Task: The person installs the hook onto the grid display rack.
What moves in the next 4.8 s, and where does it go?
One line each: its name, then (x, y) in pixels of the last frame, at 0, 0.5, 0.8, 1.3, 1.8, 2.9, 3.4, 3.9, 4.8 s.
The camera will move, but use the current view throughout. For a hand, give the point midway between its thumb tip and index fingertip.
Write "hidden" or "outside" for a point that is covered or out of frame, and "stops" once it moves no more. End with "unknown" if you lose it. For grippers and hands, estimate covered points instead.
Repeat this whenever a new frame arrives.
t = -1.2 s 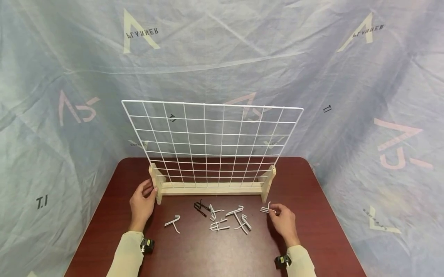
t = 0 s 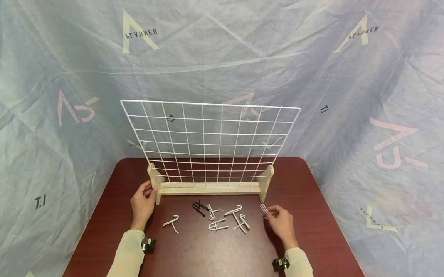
right hand: (267, 212) (266, 213) (266, 214) (269, 213) (269, 212) (268, 216) (268, 215) (268, 212) (269, 203)

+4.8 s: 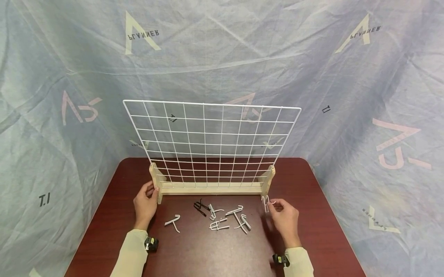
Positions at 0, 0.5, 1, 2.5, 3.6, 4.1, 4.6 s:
short white wire hook: (267, 203) (269, 195) (270, 187) (278, 146) (277, 141) stops
right hand: (270, 203) (273, 196) (275, 187) (283, 150) (281, 144) (278, 146) (277, 147)

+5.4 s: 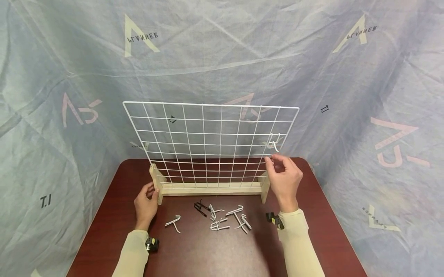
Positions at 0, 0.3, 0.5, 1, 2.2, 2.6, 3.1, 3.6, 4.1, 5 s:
short white wire hook: (245, 222) (245, 222) (245, 222) (245, 222) (245, 222) (245, 222) (244, 222) (245, 223) (245, 221) (252, 214)
right hand: (270, 157) (266, 161) (263, 164) (256, 175) (243, 205) (243, 216) (245, 221) (248, 223) (249, 221) (256, 216)

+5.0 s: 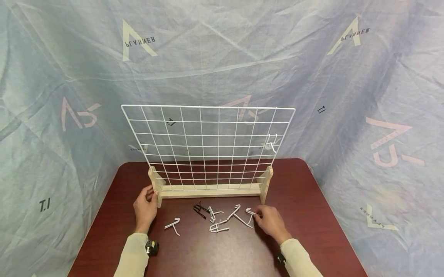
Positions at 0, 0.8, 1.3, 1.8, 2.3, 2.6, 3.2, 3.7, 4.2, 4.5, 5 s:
short white wire hook: (251, 215) (255, 214) (254, 214) (252, 213) (253, 214) (252, 213) (253, 212) (253, 212) (252, 209) (250, 205) (248, 198)
right hand: (255, 216) (260, 211) (258, 214) (255, 219) (255, 219) (257, 218) (258, 215) (256, 212) (255, 208) (254, 204) (250, 197)

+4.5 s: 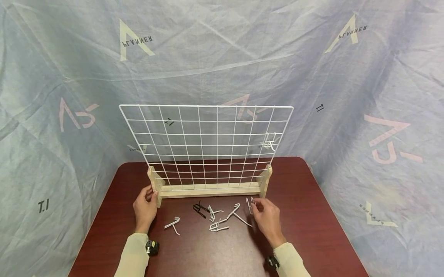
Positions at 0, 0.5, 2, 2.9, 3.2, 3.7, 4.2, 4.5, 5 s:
short white wire hook: (250, 204) (247, 196) (246, 167) (243, 148) (245, 142) stops
right hand: (253, 203) (250, 196) (250, 167) (246, 150) (247, 143) (242, 142) (242, 147) (242, 150) (244, 158)

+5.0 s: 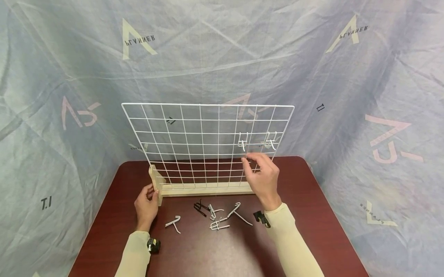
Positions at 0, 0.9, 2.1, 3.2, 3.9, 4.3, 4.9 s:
right hand: (245, 157) (238, 185) (239, 213) (241, 220) (242, 217) (241, 215) (240, 212)

